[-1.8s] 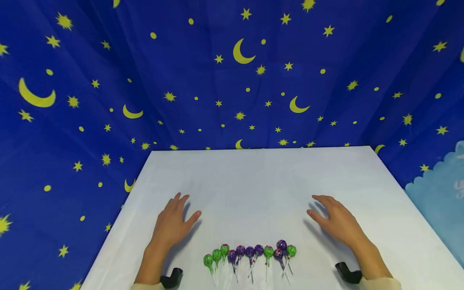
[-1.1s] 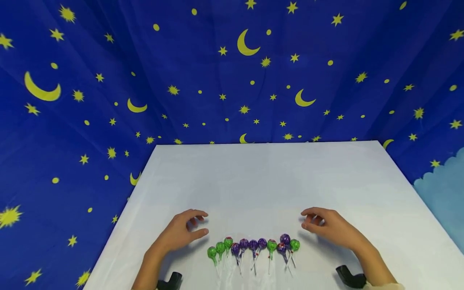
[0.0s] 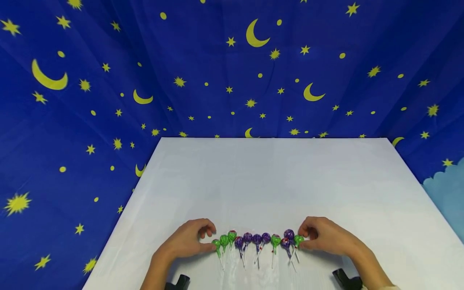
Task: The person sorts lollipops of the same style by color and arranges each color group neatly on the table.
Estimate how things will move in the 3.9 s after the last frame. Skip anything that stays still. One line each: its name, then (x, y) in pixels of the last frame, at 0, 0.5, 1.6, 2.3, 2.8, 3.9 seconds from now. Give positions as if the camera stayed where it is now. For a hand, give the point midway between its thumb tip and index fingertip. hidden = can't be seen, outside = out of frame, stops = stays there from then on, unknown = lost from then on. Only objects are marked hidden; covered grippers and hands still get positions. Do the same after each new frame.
green lollipop: (216, 245) (216, 244) (213, 236) (216, 209) (224, 199) (243, 180)
left hand: (214, 241) (215, 244) (213, 237) (216, 210) (224, 199) (243, 180)

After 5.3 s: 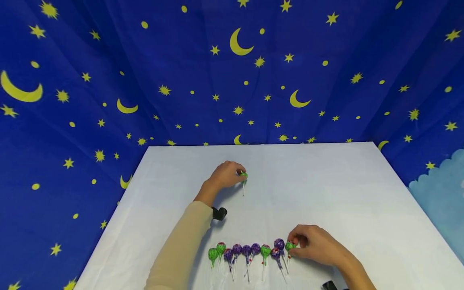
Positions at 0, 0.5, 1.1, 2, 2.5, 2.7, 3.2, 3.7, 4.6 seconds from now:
left hand: (244, 177) (245, 175) (247, 173) (233, 178) (224, 191) (224, 193) (217, 200) (212, 215) (214, 249)

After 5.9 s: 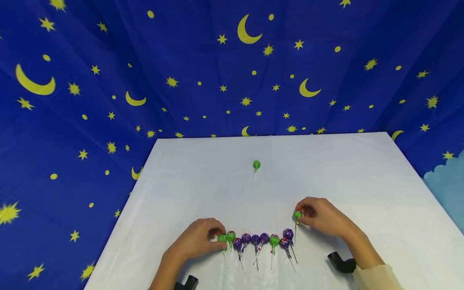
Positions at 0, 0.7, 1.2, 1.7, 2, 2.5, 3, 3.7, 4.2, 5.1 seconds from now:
green lollipop: (298, 216) (292, 199) (287, 185) (278, 176) (272, 171) (265, 168) stops
right hand: (296, 217) (290, 199) (285, 185) (276, 176) (271, 172) (263, 168) (260, 166) (260, 165) (260, 164) (260, 172)

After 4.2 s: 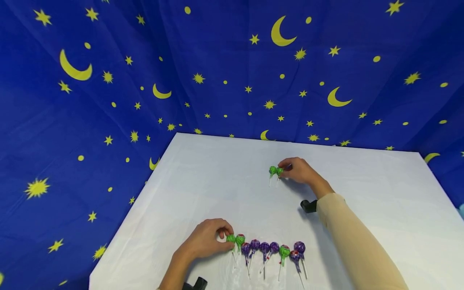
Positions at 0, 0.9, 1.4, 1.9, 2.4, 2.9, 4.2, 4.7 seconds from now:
right hand: (278, 170) (279, 178) (278, 198) (283, 223) (286, 237) (284, 246) stops

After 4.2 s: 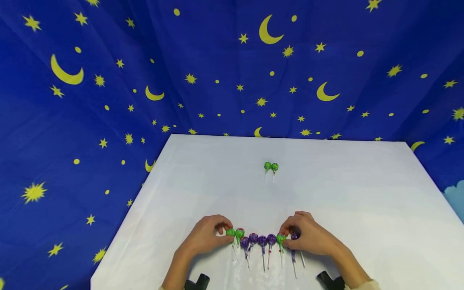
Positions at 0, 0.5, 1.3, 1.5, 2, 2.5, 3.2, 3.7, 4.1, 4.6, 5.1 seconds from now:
green lollipop: (231, 234) (229, 232) (229, 219) (233, 211) (240, 197) (242, 184) (249, 171) (257, 165) (262, 165) stops
left hand: (232, 234) (230, 233) (228, 220) (232, 212) (240, 198) (241, 183) (249, 171) (257, 165) (261, 164) (261, 164) (247, 171)

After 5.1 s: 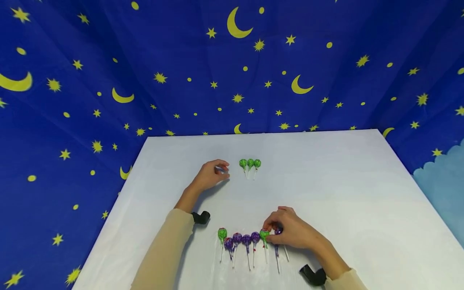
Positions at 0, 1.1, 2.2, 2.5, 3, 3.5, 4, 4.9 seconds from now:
green lollipop: (265, 235) (264, 234) (264, 235) (264, 235) (264, 237) (264, 237) (264, 237) (266, 221)
left hand: (227, 170) (220, 188) (215, 208) (215, 218) (219, 236) stops
right hand: (263, 236) (263, 235) (263, 236) (263, 236) (263, 237) (263, 237) (262, 237) (264, 221)

